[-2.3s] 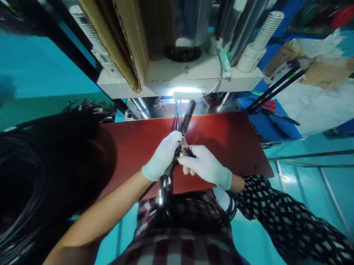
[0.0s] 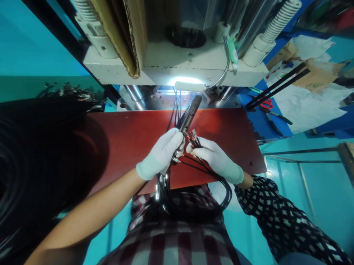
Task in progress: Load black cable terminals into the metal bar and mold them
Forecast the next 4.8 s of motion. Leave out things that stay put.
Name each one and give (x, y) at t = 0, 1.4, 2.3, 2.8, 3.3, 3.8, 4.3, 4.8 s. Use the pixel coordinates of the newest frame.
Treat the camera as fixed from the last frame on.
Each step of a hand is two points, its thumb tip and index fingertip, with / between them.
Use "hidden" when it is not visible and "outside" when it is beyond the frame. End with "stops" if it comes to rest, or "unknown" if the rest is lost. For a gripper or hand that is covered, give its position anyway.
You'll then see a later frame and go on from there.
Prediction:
long metal terminal bar: (181, 132) (182, 133) (180, 132) (182, 133) (183, 133) (186, 137) (188, 138) (185, 134)
black cable bundle with metal terminals: (226, 197) (225, 197) (228, 194) (227, 195) (228, 191) (230, 192) stops
left hand: (183, 133)/(180, 146) (184, 135)/(180, 146) (182, 131)/(178, 143) (184, 134)/(183, 145) (185, 135)/(180, 145) (187, 137)/(183, 148) (189, 141)/(182, 150) (186, 136)/(182, 146)
right hand: (193, 149)/(187, 153) (189, 144)/(191, 150) (186, 142)/(188, 144) (185, 141)/(189, 149) (202, 144)/(192, 138) (193, 139)/(197, 146) (197, 134)/(202, 143) (201, 130)/(204, 138)

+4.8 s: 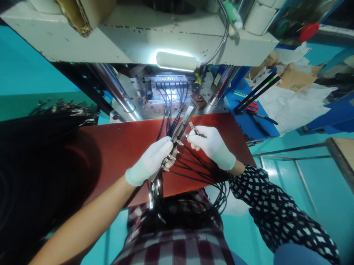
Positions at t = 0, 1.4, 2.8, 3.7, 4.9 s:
long metal terminal bar: (174, 141) (177, 142) stops
left hand: (174, 143)/(172, 152) (176, 146)/(172, 155) (180, 153)/(173, 159) (179, 149)/(173, 158) (178, 149)/(171, 159)
right hand: (189, 137)/(192, 144) (188, 133)/(198, 144) (195, 133)/(198, 146) (197, 141)/(198, 140) (188, 147)/(190, 153)

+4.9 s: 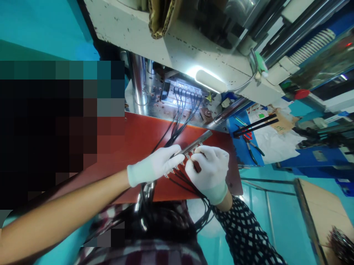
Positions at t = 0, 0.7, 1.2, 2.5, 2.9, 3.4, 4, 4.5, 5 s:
black cable bundle with metal terminals: (206, 208) (198, 221) (196, 222) (212, 194) (203, 180) stops
black cable bundle with molded plugs: (171, 138) (171, 138) (171, 138) (173, 134) (170, 136) (168, 138) (144, 162) (106, 197) (106, 197)
long metal terminal bar: (188, 88) (188, 88) (188, 88) hidden hidden hidden (175, 107) (163, 112) (173, 118)
left hand: (184, 156)/(174, 163) (184, 153)/(175, 161) (184, 154)/(176, 161) (190, 132)/(181, 137) (196, 112)/(193, 120) (196, 112)/(192, 120) (154, 157)/(156, 174) (146, 111)/(146, 102) (159, 116)/(162, 113)
right hand: (192, 157)/(193, 162) (180, 167)/(183, 165) (175, 171)/(178, 170) (205, 144)/(199, 142) unknown

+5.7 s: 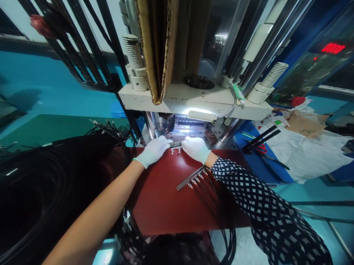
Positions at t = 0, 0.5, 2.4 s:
long metal terminal bar: (192, 177) (192, 177) (199, 170)
black cable bundle with metal terminals: (220, 215) (220, 215) (223, 223)
long metal terminal bar: (176, 145) (180, 146) (182, 152)
left hand: (168, 145)/(172, 142) (168, 145)/(170, 144) (201, 176)/(196, 172)
right hand: (183, 144)/(185, 147) (190, 145)/(190, 143) (302, 243)/(304, 244)

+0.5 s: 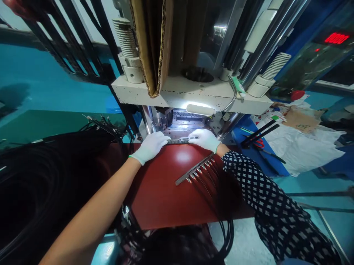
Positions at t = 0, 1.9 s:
black cable bundle with metal terminals: (220, 206) (222, 215)
left hand: (167, 140)/(169, 139) (200, 170)/(195, 166)
right hand: (190, 140)/(189, 137) (296, 231)/(297, 232)

